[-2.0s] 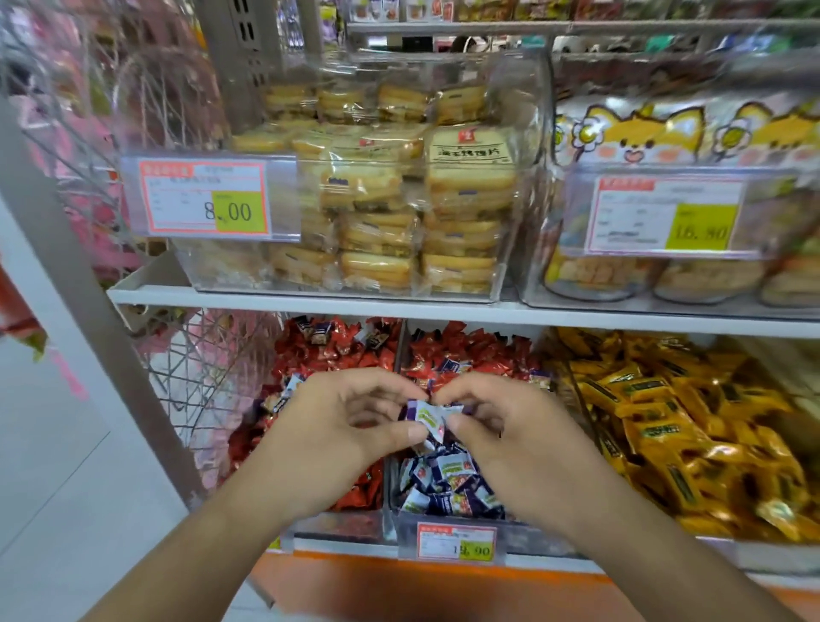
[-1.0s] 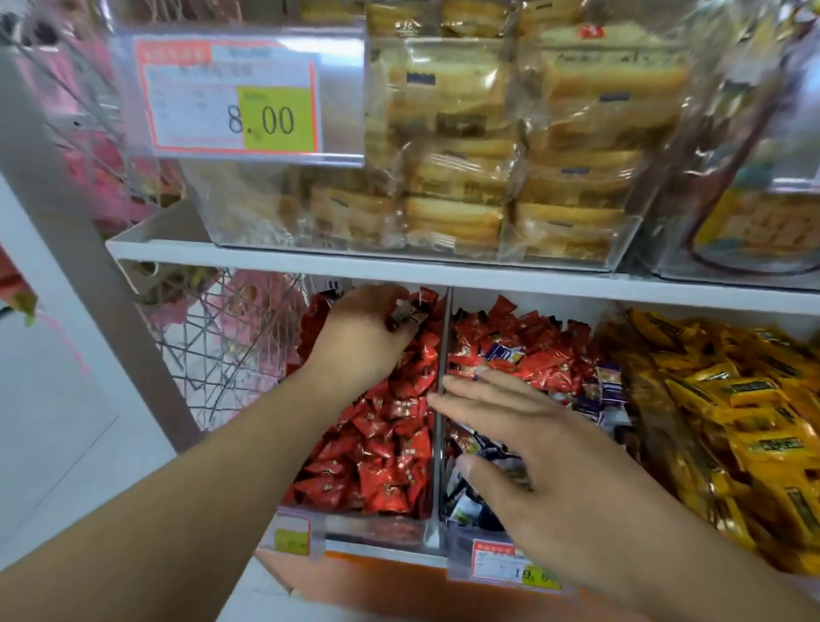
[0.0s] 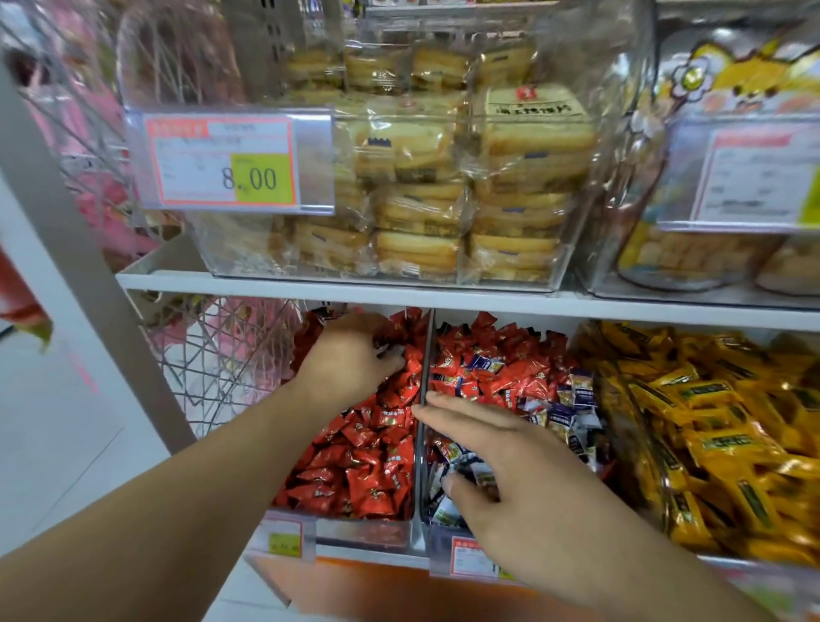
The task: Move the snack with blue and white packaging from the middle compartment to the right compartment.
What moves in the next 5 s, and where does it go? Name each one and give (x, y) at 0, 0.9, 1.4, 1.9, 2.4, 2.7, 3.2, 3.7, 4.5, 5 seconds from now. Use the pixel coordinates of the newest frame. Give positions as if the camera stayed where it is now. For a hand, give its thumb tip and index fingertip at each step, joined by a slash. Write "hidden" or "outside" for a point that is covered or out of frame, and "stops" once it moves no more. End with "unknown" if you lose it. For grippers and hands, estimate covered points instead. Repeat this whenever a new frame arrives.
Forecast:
blue and white wrapped candy: hidden (468, 401) (448, 429) hidden hidden hidden hidden hidden hidden hidden
blue and white wrapped candy: (308, 385) (308, 385) (308, 385) (308, 385) (308, 385) (308, 385) (308, 385) (332, 401) (393, 389) (465, 405)
left hand: (402, 351)/(393, 336) (458, 408)/(457, 393) (420, 396)/(427, 340) (302, 403)/(250, 326) (303, 403)/(251, 326) (301, 404)/(252, 325) (308, 399)/(308, 346) (345, 407)/(348, 374) (394, 395)/(399, 386) (459, 413)/(436, 380)
right hand: (439, 469)/(409, 384) (469, 431)/(468, 390) (525, 410)/(518, 369) (329, 381)/(323, 327) (324, 334)/(304, 320) (321, 323)/(307, 312) (498, 419)/(485, 357) (442, 447)/(420, 388) (433, 424)/(434, 352) (489, 432)/(472, 370)

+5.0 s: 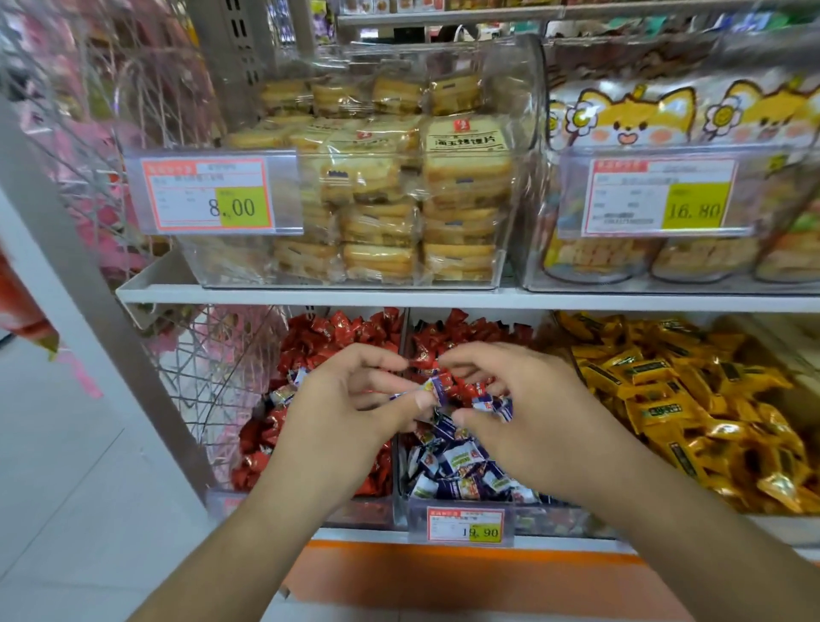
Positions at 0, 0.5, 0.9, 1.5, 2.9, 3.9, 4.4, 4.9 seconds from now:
blue and white wrapped candy: (433, 391) (427, 411) hidden hidden hidden hidden hidden hidden
blue and white wrapped candy: hidden hidden (333, 389) (340, 383) (268, 393) (286, 383) (291, 361) (353, 393)
left hand: (425, 396)/(405, 370) (338, 381)/(329, 365) (339, 385)/(340, 363) (327, 379)/(331, 380) (280, 410)/(226, 336) (283, 420)/(231, 344) (277, 379)/(249, 313) (371, 398)/(371, 383)
right hand: (452, 412)/(436, 359) (469, 400)/(457, 350) (401, 418)/(382, 381) (400, 421)/(382, 386) (349, 399)/(324, 359) (280, 407)/(282, 395) (305, 361)/(308, 351) (399, 396)/(389, 387)

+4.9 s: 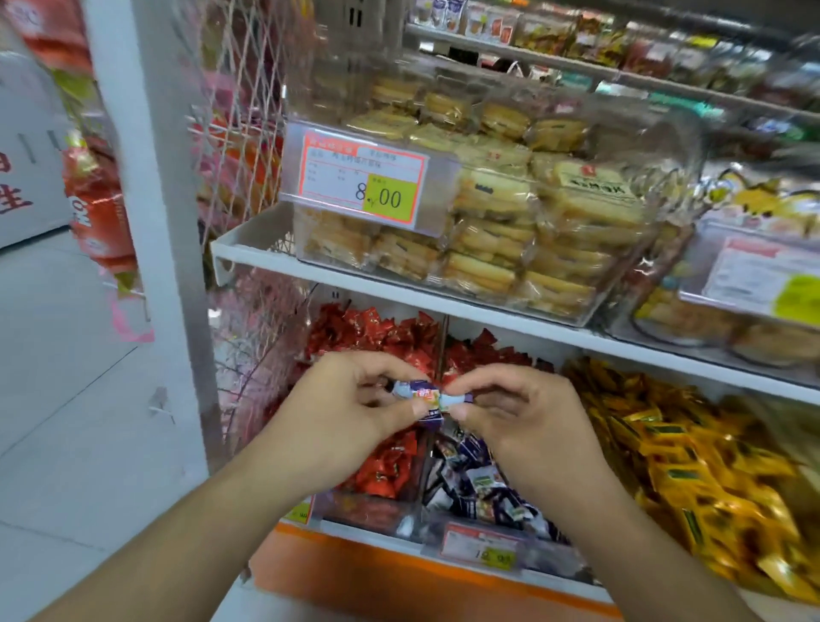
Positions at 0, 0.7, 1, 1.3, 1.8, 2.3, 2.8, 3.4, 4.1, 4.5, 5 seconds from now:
blue and white wrapped candy: (418, 396) (478, 387) hidden hidden hidden hidden hidden hidden hidden hidden hidden
blue and white wrapped candy: (452, 400) (533, 406) hidden hidden hidden hidden hidden hidden hidden hidden hidden
red wrapped candy: hidden (527, 505) (527, 505) (524, 488) hidden hidden hidden hidden hidden hidden hidden
blue and white wrapped candy: (352, 383) (352, 383) (352, 383) (352, 383) (352, 383) (358, 378) (356, 373) (455, 387) (494, 395) hidden hidden
left hand: (427, 405)/(431, 390) (475, 386)/(477, 381) (491, 402)/(507, 360) (433, 403)/(451, 381) (306, 361)/(325, 336) (358, 380)/(361, 371) (352, 368)/(357, 370) (449, 389)/(454, 392) (409, 380)/(413, 375) (372, 389)/(371, 369) (354, 417)/(358, 390)
right hand: (451, 408)/(449, 397) (554, 406)/(550, 384) (531, 449)/(547, 467) (510, 489)/(536, 482) (400, 408)/(391, 391) (442, 433)/(419, 430) (452, 429)/(436, 433) (478, 400)/(489, 414) (503, 405)/(508, 363) (427, 429)/(417, 374) (426, 433)/(417, 382)

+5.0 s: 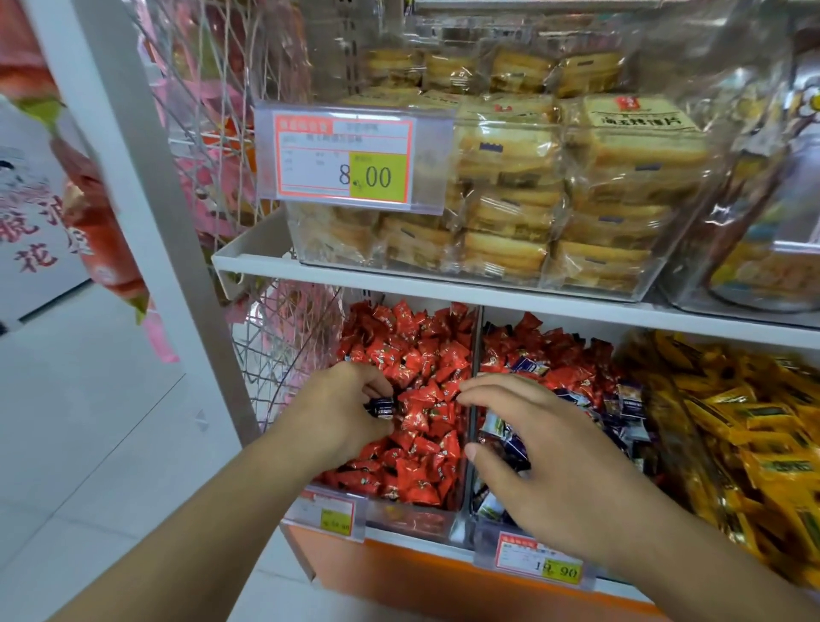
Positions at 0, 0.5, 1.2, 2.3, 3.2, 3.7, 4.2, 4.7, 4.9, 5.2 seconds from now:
blue and white wrapped candy: (381, 408) (380, 399) (472, 392) hidden hidden hidden hidden hidden hidden hidden
blue and white wrapped candy: hidden hidden hidden hidden hidden (404, 376) (553, 408) hidden hidden hidden
blue and white wrapped candy: hidden hidden hidden hidden hidden hidden hidden hidden (425, 393) (403, 367)
left hand: (391, 419)/(392, 390) (385, 408)/(386, 401) (457, 392)/(450, 372) (408, 389)/(407, 383) (407, 384)/(424, 374) (392, 357)/(396, 360) (435, 375)/(433, 376) (432, 395)/(426, 386) (424, 401)/(423, 386) (409, 372)/(400, 371)
right hand: (464, 436)/(450, 380) (467, 440)/(449, 382) (483, 414)/(472, 378) (464, 437)/(444, 376) (469, 433)/(453, 383) (473, 427)/(457, 374) (531, 411)/(527, 349) (479, 430)/(453, 396) (478, 433)/(451, 400) (481, 438)/(453, 405)

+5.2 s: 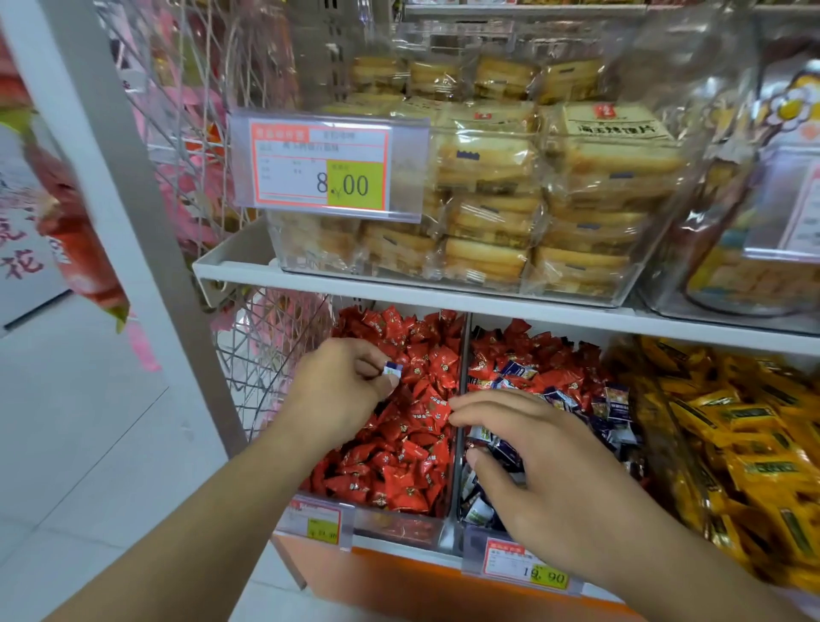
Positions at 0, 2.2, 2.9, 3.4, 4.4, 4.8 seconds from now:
blue and white wrapped candy: hidden hidden (332, 413) (335, 411) (341, 407) (350, 410)
left hand: (397, 378)/(387, 377) (299, 510)/(282, 362) (316, 511)/(278, 347) (301, 480)/(278, 357) unknown
right hand: (466, 444)/(439, 411) (312, 388)/(314, 390) (422, 387)/(404, 377) (340, 373)/(332, 367) (342, 418)/(336, 395) (368, 419)/(354, 402)

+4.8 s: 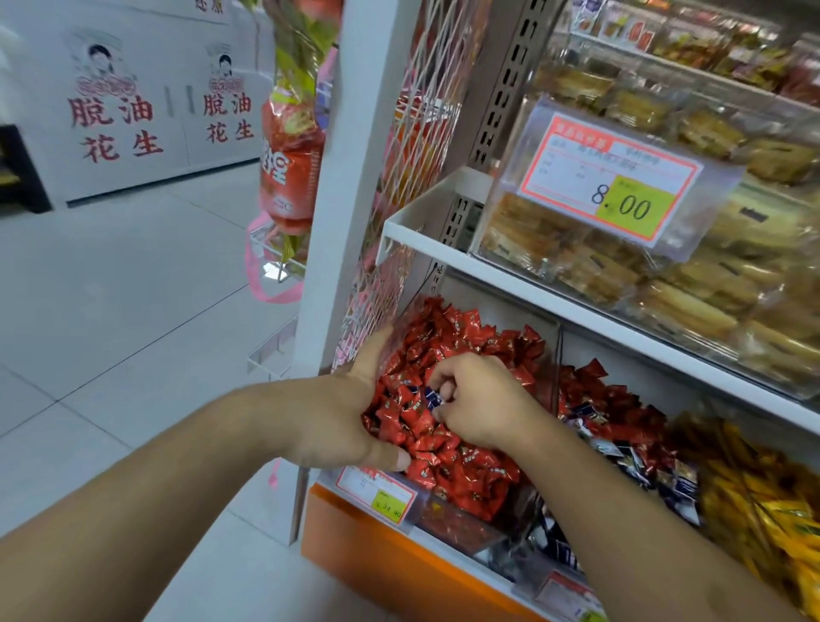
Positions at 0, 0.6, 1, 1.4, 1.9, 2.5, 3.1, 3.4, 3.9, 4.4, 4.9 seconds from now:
blue and white wrapped candy: (432, 399) (464, 377) hidden hidden hidden hidden hidden hidden hidden hidden hidden
left hand: (397, 447)/(392, 330) (421, 458)/(396, 316) (432, 453)/(416, 315) (424, 390)/(438, 362) (414, 384)/(422, 389) (546, 410)/(549, 412) (485, 460)/(484, 403) (478, 434)/(495, 404) (463, 353)/(471, 332) (447, 381)/(478, 368) (430, 412)/(430, 414)
right hand: (439, 412)/(429, 391) (475, 378)/(483, 376) (640, 453)/(644, 416) (561, 448)/(548, 401) (566, 456)/(549, 413) (552, 466)/(565, 393) (568, 460)/(565, 398) (569, 459)/(562, 402) (569, 457)/(560, 403) (567, 462)/(555, 409) (569, 465)/(556, 418)

